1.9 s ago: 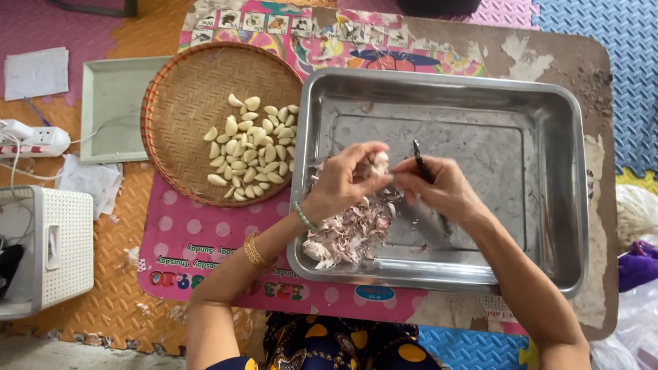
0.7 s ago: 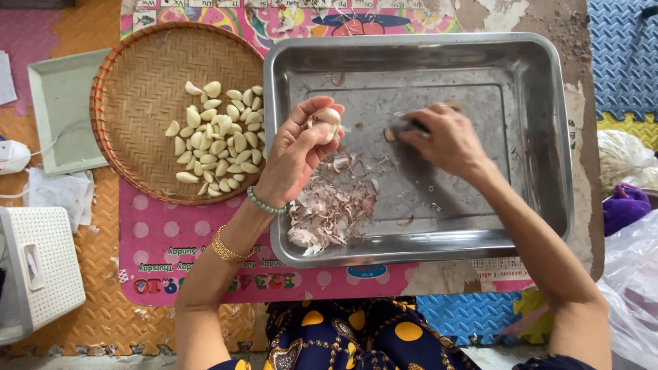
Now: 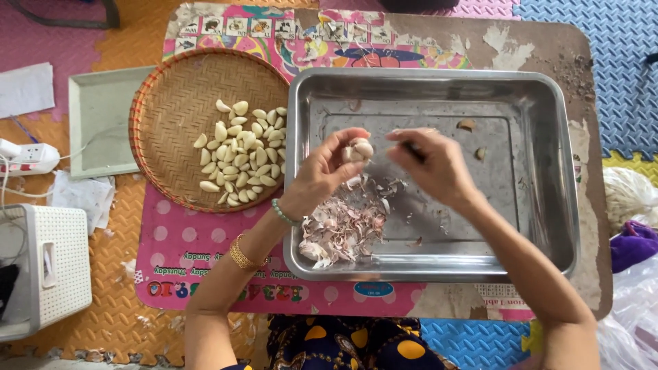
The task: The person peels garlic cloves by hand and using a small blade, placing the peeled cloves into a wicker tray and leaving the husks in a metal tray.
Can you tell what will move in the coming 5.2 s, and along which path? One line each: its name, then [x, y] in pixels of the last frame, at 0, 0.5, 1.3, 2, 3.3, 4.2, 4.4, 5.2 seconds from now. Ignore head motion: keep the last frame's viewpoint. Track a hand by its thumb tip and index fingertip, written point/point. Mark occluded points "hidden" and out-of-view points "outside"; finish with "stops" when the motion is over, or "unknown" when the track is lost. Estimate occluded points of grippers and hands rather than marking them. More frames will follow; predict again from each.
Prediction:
small black knife: [414, 152] [391, 163] [402, 165] [467, 135] [391, 176] [435, 139] [449, 129] [385, 182]
garlic bulb: [357, 151] [363, 156] [362, 159] [353, 155] [362, 168] [355, 165] [355, 165] [364, 173]
left hand: [363, 169]/[362, 133] [363, 168]/[368, 139] [364, 170]/[367, 143] [357, 162]/[363, 150] [368, 176]/[372, 155] [362, 172]/[367, 155] [365, 174]/[367, 155] [370, 184]/[376, 161]
right hand: [390, 152]/[390, 137] [368, 161]/[359, 143] [376, 160]/[373, 150] [458, 138]/[465, 142] [372, 181]/[376, 159] [426, 150]/[434, 140] [430, 140]/[444, 118] [374, 188]/[376, 172]

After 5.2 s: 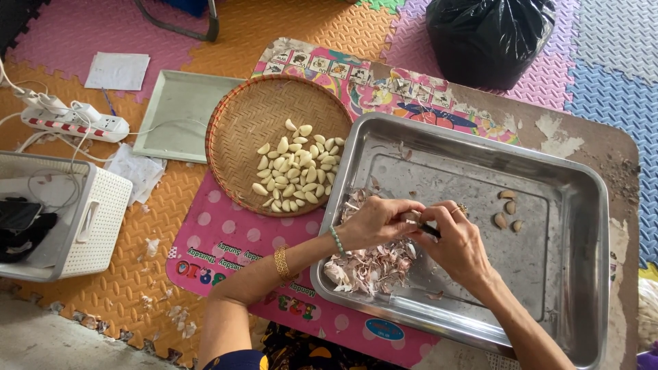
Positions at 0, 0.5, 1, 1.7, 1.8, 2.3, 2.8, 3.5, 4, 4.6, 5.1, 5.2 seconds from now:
small black knife: [430, 230] [432, 239] [432, 240] [429, 243] [430, 238] [448, 232] [450, 231] [439, 234] [435, 232] [446, 235] [481, 207] [488, 204]
garlic bulb: [411, 217] [409, 221] [408, 221] [413, 218] [412, 216] [406, 210] [408, 212] [408, 216] [406, 219] [406, 219] [395, 195] [388, 188]
left hand: [415, 228]/[426, 209] [412, 230]/[424, 214] [414, 231]/[424, 218] [409, 224]/[421, 212] [412, 223]/[421, 211] [416, 219]/[420, 209] [417, 223]/[419, 209] [415, 226]/[418, 211] [418, 228]/[419, 214] [416, 227]/[418, 212] [409, 201]/[417, 193] [402, 192]/[412, 184]
right hand: [417, 232]/[424, 218] [408, 242]/[420, 229] [409, 242]/[419, 231] [416, 243]/[421, 218] [422, 241]/[422, 211] [424, 221]/[419, 207] [430, 223]/[429, 198] [425, 225]/[419, 200] [424, 225]/[417, 201] [418, 223]/[418, 207] [477, 219]/[481, 206] [476, 212]/[488, 196]

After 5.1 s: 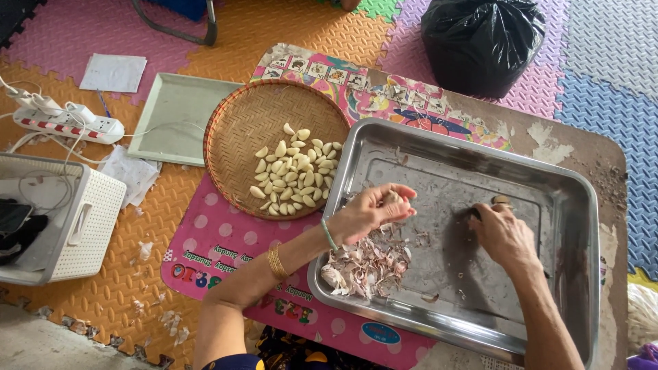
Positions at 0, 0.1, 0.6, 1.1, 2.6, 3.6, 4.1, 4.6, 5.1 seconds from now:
small black knife: [475, 213] [482, 209] [434, 210] [438, 207] [432, 215] [416, 225] [410, 234] [418, 227] [411, 232]
garlic bulb: [392, 199] [385, 193] [403, 200] [409, 203] [401, 210] [395, 213] stops
left hand: [405, 205]/[413, 198] [399, 197]/[408, 189] [397, 190]/[412, 188] [412, 214]/[421, 194] [414, 225]/[412, 202] [407, 230]/[411, 198] [405, 230]/[412, 204] [407, 235]/[412, 210] [408, 236]/[416, 207]
right hand: [471, 224]/[475, 212] [470, 217]/[481, 202] [408, 214]/[420, 191] [422, 212]/[423, 200] [411, 217]/[416, 201] [411, 229]/[404, 204] [403, 236]/[401, 210] stops

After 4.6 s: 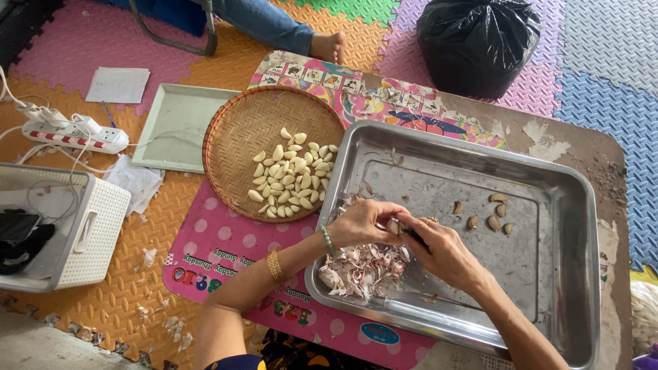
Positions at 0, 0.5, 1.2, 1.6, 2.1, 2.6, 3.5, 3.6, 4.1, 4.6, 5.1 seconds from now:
small black knife: [415, 236] [409, 241] [411, 240] [410, 235] [410, 240] [439, 227] [422, 230] [422, 235] [410, 239] [421, 236] [448, 233]
garlic bulb: [394, 225] [395, 225] [400, 226] [396, 222] [398, 225] [392, 215] [405, 220] [402, 220] [399, 225] [399, 226] [416, 217]
left hand: [405, 245]/[410, 218] [406, 245]/[413, 215] [403, 237]/[415, 211] [401, 230]/[414, 208] [405, 232]/[415, 215] [402, 216]/[410, 207] [405, 229]/[407, 219] [405, 230]/[407, 220] [404, 231]/[410, 217] [401, 216]/[404, 223] [413, 223]/[415, 210]
right hand: [408, 241]/[400, 218] [406, 245]/[399, 217] [408, 244]/[402, 214] [405, 239]/[398, 210] [407, 243]/[403, 217] [422, 215]/[415, 207] [408, 233]/[406, 210] [406, 232]/[404, 211] [406, 241]/[408, 208] [413, 234]/[409, 217] [428, 218]/[417, 208]

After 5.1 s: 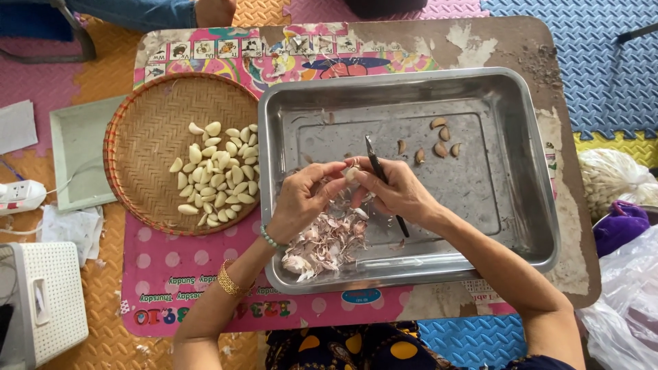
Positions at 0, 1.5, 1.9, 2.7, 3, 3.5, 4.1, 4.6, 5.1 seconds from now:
small black knife: [383, 181] [377, 188] [375, 183] [373, 176] [413, 135] [375, 167] [361, 172] [362, 176] [368, 174]
garlic bulb: [347, 175] [347, 181] [342, 181] [335, 182] [332, 177] [324, 166] [337, 173] [345, 177] [346, 176]
left hand: [346, 183]/[346, 167] [347, 192]/[348, 184] [348, 189]/[345, 183] [348, 185]/[355, 173] [338, 180]/[345, 163] [323, 165]/[322, 150] [344, 186]/[338, 165] [351, 190]/[344, 171] [348, 189]/[344, 171]
right hand: [358, 173]/[345, 165] [355, 184]/[349, 189] [355, 180]/[349, 182] [361, 185]/[361, 171] [423, 151]/[423, 144] [355, 180]/[358, 164] [345, 179]/[346, 168] [343, 190]/[348, 173] [349, 185]/[353, 176]

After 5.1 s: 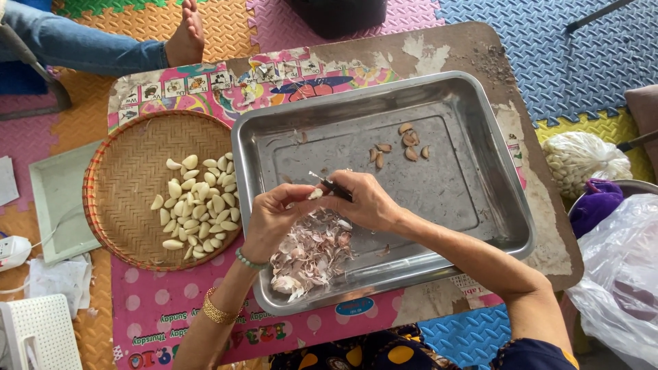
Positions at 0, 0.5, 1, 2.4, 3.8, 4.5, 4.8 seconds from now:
small black knife: [336, 188] [326, 199] [337, 190] [338, 192] [341, 182] [340, 194] [342, 202]
garlic bulb: [316, 193] [308, 202] [305, 189] [311, 186] [313, 197] [311, 193] [302, 188]
left hand: [318, 205]/[313, 189] [301, 193]/[306, 179] [308, 198]/[307, 179] [308, 196]/[308, 185] [310, 204]/[315, 189] [311, 203]/[310, 189] [303, 198]/[302, 184]
right hand: [320, 201]/[322, 192] [313, 204]/[304, 190] [316, 197]/[314, 194] [316, 196]/[315, 181] [322, 209]/[326, 193] [316, 201]/[326, 201] [319, 223]/[327, 220]

